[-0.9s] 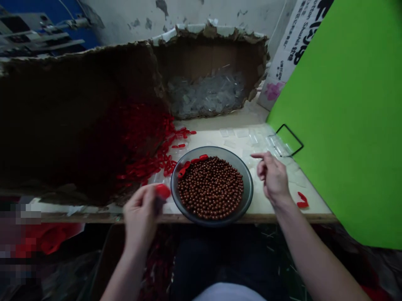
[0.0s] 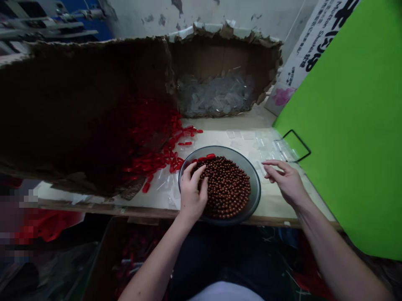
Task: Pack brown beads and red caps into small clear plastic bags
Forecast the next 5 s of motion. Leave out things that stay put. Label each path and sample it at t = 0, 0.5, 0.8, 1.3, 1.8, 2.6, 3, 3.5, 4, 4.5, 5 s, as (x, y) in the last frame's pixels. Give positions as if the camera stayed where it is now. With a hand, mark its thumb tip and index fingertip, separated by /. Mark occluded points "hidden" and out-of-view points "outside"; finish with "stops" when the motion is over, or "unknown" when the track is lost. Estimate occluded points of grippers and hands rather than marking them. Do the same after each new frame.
small clear plastic container: (265, 170) (251, 172) (241, 174) (224, 177) (223, 181) (205, 181) (168, 188) (197, 182) (214, 180) (218, 182) (217, 185)
red flip cap: (192, 166) (192, 166) (192, 166) (192, 166) (192, 166) (192, 166) (190, 169) (212, 160) (225, 175) (222, 174) (222, 177)
left hand: (204, 179)/(204, 167) (192, 178)/(191, 164) (192, 178)/(192, 164) (204, 180)/(207, 170) (225, 190)/(224, 175) (204, 188)/(204, 182) (170, 190)/(171, 185) (200, 185)/(200, 176) (217, 183)/(216, 176) (221, 186)/(220, 179) (222, 186)/(220, 178)
right hand: (265, 168)/(263, 163) (234, 172)/(230, 175) (221, 190)/(217, 193) (224, 186)/(222, 177) (232, 184)/(225, 171) (217, 172)/(211, 169) (198, 164)/(193, 165) (215, 169)/(214, 164) (236, 181)/(226, 172) (241, 181)/(228, 170) (241, 185)/(226, 172)

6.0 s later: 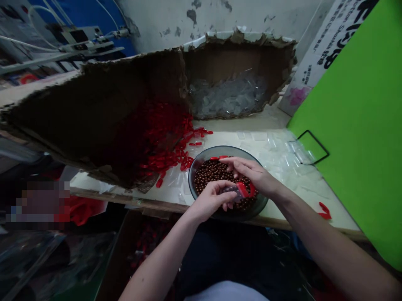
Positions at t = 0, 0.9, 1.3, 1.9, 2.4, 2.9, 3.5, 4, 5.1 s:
small clear plastic container: (234, 193) (185, 191) hidden hidden hidden hidden hidden hidden hidden
red flip cap: (245, 190) (191, 187) hidden hidden hidden hidden hidden hidden hidden
small clear plastic container: hidden hidden hidden (277, 156) (254, 170) (323, 167) (259, 182) hidden (235, 170)
left hand: (239, 194)/(240, 189) (189, 192)/(186, 189) (142, 215)/(133, 211) (222, 170)/(223, 161) (246, 160)/(246, 164) (277, 162)/(274, 160) (227, 156)/(231, 148) (209, 170)/(214, 162) (233, 178)/(231, 164)
right hand: (233, 164)/(220, 163) (274, 148)/(261, 148) (263, 167)/(255, 161) (276, 153)/(271, 149) (259, 178)/(256, 168) (308, 169)/(315, 160) (258, 185)/(254, 181) (229, 185)/(226, 188) (247, 168)/(241, 158)

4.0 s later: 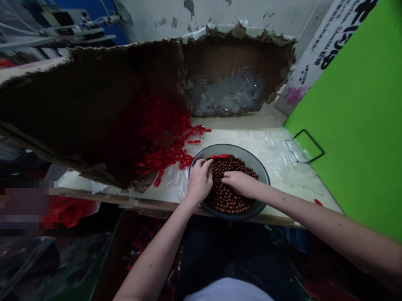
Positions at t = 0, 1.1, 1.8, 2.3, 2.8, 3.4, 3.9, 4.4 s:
small clear plastic container: hidden (239, 169) (233, 161) (225, 165) (241, 172) (235, 176) (238, 179) (239, 187)
red flip cap: (220, 156) (220, 156) (227, 153) (234, 151) (245, 155) (238, 164) (239, 168) (247, 176)
left hand: (210, 169)/(215, 160) (238, 177)/(235, 163) (237, 173)/(232, 157) (224, 167)/(222, 164) (240, 174)/(239, 172) (236, 179)/(240, 173) (239, 180)/(240, 175) (240, 183)/(239, 182)
right hand: (230, 184)/(226, 186) (252, 167)/(245, 156) unknown

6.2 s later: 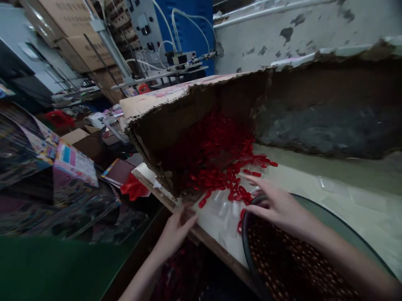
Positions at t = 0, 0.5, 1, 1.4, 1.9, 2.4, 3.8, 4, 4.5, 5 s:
handful of red caps: hidden hidden (213, 163) (286, 187) (314, 237) stops
small clear plastic container: hidden hidden hidden hidden hidden hidden hidden (305, 277) (335, 284) (316, 269)
left hand: (194, 213)/(194, 203) (209, 165)/(205, 166) (212, 156)/(212, 158) (286, 172)/(278, 172) (301, 201)/(297, 203) (319, 263)/(321, 265) (288, 237)/(290, 237) (284, 232)/(289, 233) (315, 269)/(320, 257) (311, 273)/(313, 264)
right hand: (249, 204)/(245, 178) (212, 186)/(207, 165) (215, 174)/(212, 159) (275, 203)/(272, 182) (358, 247)/(345, 219) outside/(400, 299) (310, 285)/(304, 287) (301, 285)/(294, 278) outside/(331, 274) (337, 293)/(329, 262)

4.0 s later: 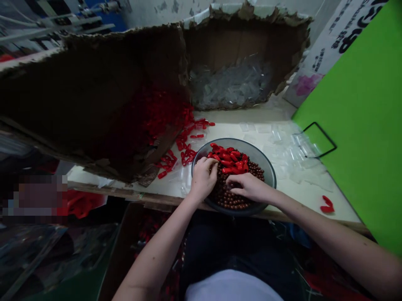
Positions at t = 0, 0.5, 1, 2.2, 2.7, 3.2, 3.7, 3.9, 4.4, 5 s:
small clear plastic container: (232, 185) (238, 176) (230, 174) (222, 166) (210, 170) (225, 166) (229, 168) (232, 170) (228, 165) (227, 170)
red flip cap: hidden hidden hidden hidden hidden (240, 164) (244, 168) (247, 164) (239, 154) (237, 164)
left hand: (215, 165)/(219, 164) (227, 173)/(231, 166) (228, 178)/(230, 173) (227, 182)/(222, 164) (212, 172)/(207, 167) (225, 169)/(224, 166) (232, 170)/(234, 165) (236, 172)/(237, 168) (231, 166)/(230, 162) (234, 171)/(234, 168)
right hand: (231, 191)/(227, 189) (239, 182)/(237, 172) (238, 179)/(235, 166) (240, 176)/(238, 175) (234, 172)/(233, 171) (241, 163)/(241, 157) (245, 175)/(241, 172) (244, 173)/(239, 162) (235, 156)/(233, 157) (235, 169)/(236, 171)

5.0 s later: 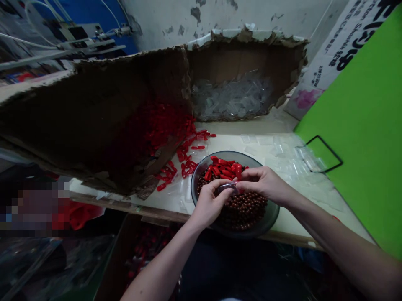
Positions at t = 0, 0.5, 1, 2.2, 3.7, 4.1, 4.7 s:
small clear plastic container: (227, 186) (228, 187) (224, 191) (226, 213) (178, 221) (220, 224) (224, 219)
red flip cap: (238, 181) (236, 185) (232, 186) (238, 212) (186, 212) (232, 221) (237, 217)
left hand: (235, 189)/(235, 184) (230, 186)/(231, 183) (230, 190)/(230, 186) (233, 200)/(226, 210) (180, 217)/(184, 215) (227, 215)/(226, 215) (232, 213)/(230, 215)
right hand: (235, 186)/(237, 188) (235, 181)/(231, 180) (235, 186)/(231, 181) (228, 176)/(215, 182) unknown

